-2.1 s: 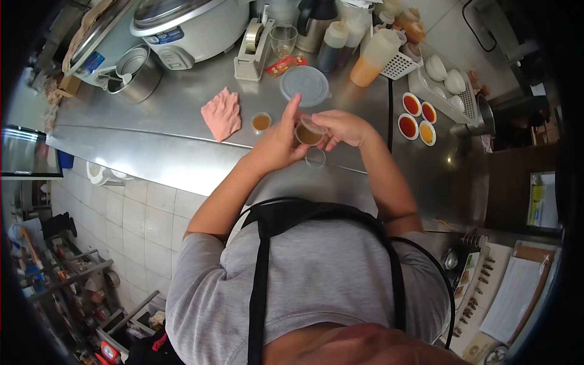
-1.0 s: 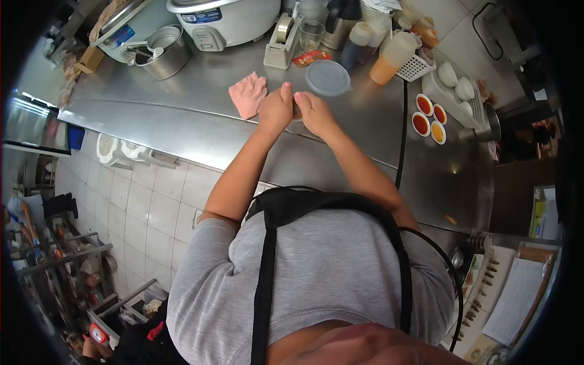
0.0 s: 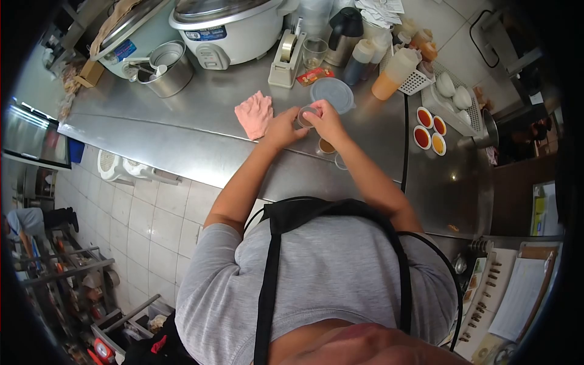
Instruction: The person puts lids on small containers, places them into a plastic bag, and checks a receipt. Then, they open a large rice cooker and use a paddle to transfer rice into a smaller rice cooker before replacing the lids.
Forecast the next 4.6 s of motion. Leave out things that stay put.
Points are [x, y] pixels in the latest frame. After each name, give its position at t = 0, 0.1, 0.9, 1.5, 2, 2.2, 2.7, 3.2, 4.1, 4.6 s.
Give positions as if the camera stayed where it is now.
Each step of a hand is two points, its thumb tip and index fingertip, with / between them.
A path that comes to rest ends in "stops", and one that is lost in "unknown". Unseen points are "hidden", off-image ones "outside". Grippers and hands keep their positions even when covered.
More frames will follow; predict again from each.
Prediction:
small clear cup of brown sauce: [300, 122] [304, 120] [315, 126] [355, 139] [369, 148] stops
small clear cup of brown sauce: [327, 146] [327, 146] [327, 147] [326, 148] [334, 144] [346, 151] [346, 151] [344, 154] [345, 146] [368, 141]
small clear plastic lid: [308, 116] [310, 115] [315, 123] [356, 137] [370, 148] [370, 148] [370, 148] [370, 148] [370, 148] hidden
small clear plastic lid: [342, 162] [342, 162] hidden hidden [349, 156] [344, 150] [339, 148] [338, 151] [339, 148] [367, 142]
left hand: [305, 130]/[302, 112] [310, 130]/[306, 110] [304, 102]/[310, 119] [324, 139]/[321, 125] [334, 155]/[333, 138] [349, 164]/[353, 144] [347, 164]/[352, 145] [346, 161]/[349, 143] [348, 121]/[339, 138] [355, 149]/[352, 135]
right hand: [305, 114]/[312, 108] [308, 111]/[318, 104] [315, 118]/[317, 117] [360, 129]/[360, 137] [356, 168]/[357, 158] [358, 155]/[358, 148] [347, 149]/[351, 137] [348, 146]/[343, 150] [352, 133]/[349, 141] [374, 135]/[375, 137]

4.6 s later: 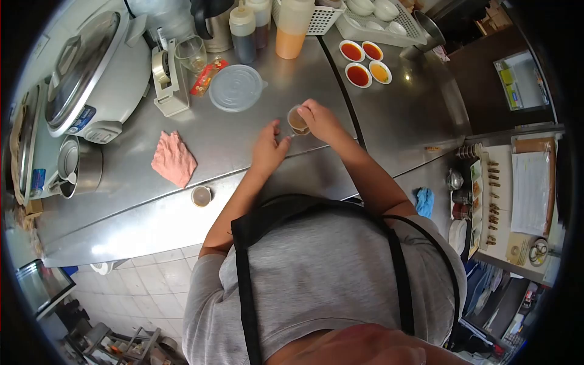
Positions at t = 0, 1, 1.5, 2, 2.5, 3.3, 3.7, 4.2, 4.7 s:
small clear cup of brown sauce: [202, 195] [202, 195] [202, 195] [204, 195] [151, 198] [140, 184] [140, 183] [140, 184] [124, 199]
small clear plastic lid: [201, 194] [201, 194] [201, 194] [203, 194] [149, 196] [139, 182] [139, 182] [139, 183] [124, 197]
small clear plastic bag: hidden hidden hidden hidden hidden hidden outside outside [87, 164]
left hand: [286, 137]/[276, 122] [284, 139]/[284, 132] [287, 139]/[284, 131] [212, 191]/[184, 188] [158, 199]/[137, 194] [145, 185]/[130, 181] [144, 185]/[131, 181] [143, 185]/[131, 181] [114, 211]/[105, 185]
right hand: [300, 111]/[303, 109] [477, 139]/[485, 138] [475, 148]/[482, 145] [417, 107]/[420, 97] [199, 182]/[181, 171] outside outside unknown

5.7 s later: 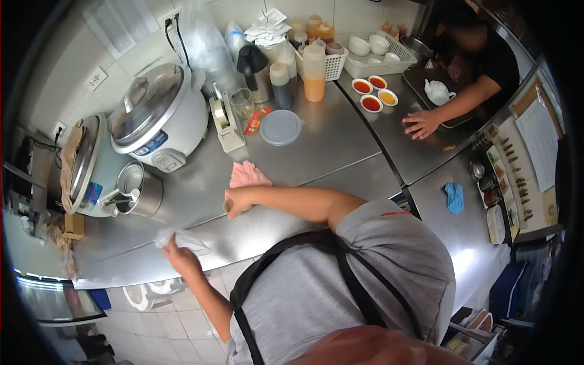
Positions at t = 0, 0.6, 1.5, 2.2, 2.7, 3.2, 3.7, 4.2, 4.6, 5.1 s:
small clear cup of brown sauce: [229, 206] hidden hidden hidden hidden [261, 236] [261, 248] [258, 224] [256, 209] [243, 220]
small clear plastic bag: [182, 241] [201, 222] [210, 218] [200, 219] [209, 217] [246, 193] [257, 222] [223, 195] [250, 204] [229, 215]
left hand: [180, 251]/[172, 235] [229, 227]/[224, 204] [195, 228]/[195, 228] [210, 225]/[181, 220] [231, 212]/[230, 205] [251, 216]/[257, 219] [261, 232]/[264, 230] [227, 196]/[227, 195] [246, 200]/[244, 195] [229, 211]/[225, 210]
right hand: [234, 218]/[228, 207] [221, 216]/[214, 205] [218, 262]/[215, 264] [208, 212]/[200, 209] [225, 219]/[214, 204] [229, 136]/[231, 137] [263, 182]/[259, 185] [237, 197]/[234, 192] [235, 189]/[231, 195] [240, 216]/[238, 213]

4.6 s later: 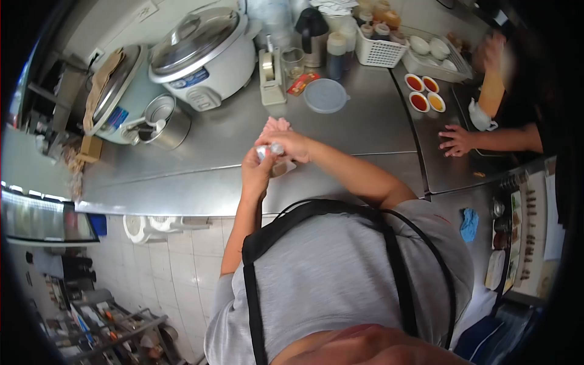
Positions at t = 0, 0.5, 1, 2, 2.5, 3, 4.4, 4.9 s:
small clear cup of brown sauce: [279, 168] [264, 174] [248, 180] [235, 157] [229, 146] stops
small clear plastic bag: [276, 160] [252, 164] [238, 181] [219, 138] [225, 144] stops
white paper receipt: hidden hidden hidden hidden hidden hidden [364, 50] outside
left hand: [274, 153]/[273, 148] [253, 161]/[250, 159] [223, 164]/[230, 165] [221, 138]/[214, 136] [213, 186]/[199, 198] [197, 206]/[183, 214] [328, 38]/[337, 29] [320, 33]/[327, 23]
right hand: [266, 140]/[259, 145] [263, 167]/[262, 164] [241, 157]/[241, 161] [430, 4]/[427, 5] unknown

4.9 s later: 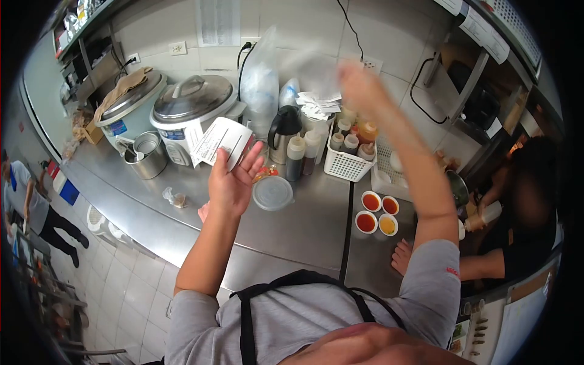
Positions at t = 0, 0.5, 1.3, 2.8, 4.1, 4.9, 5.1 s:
white paper receipt: [224, 142] [211, 165] [215, 259] hidden hidden hidden hidden
white paper receipt: [194, 142] [187, 162] [199, 241] [72, 259] hidden [90, 233] [69, 225]
left hand: [219, 147]/[240, 136] [207, 169]/[224, 162] [216, 273]/[224, 270] unknown
right hand: [342, 74]/[339, 75] outside [202, 240]/[200, 240] [75, 260]/[75, 259] [63, 282]/[64, 282] [90, 235]/[93, 233] [69, 226]/[70, 225]

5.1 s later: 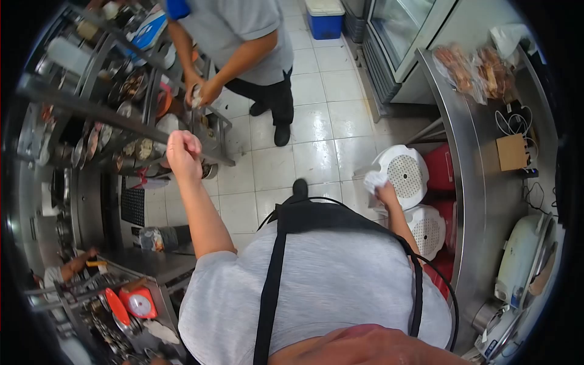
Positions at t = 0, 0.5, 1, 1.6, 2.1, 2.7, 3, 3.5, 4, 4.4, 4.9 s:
white paper receipt: [375, 181] [330, 30] [308, 3] outside outside [59, 31] hidden hidden hidden hidden hidden
left hand: [176, 131]/[187, 140] [303, 48]/[308, 55] [301, 0]/[303, 2] [230, 16]/[223, 19] [132, 51]/[126, 57] [214, 54]/[216, 59] [235, 38]/[239, 43] [243, 10]/[246, 16] outside outside outside
right hand: [376, 188]/[376, 181] [337, 33]/[334, 28] [317, 2]/[309, 2] outside outside [63, 25]/[59, 27] unknown

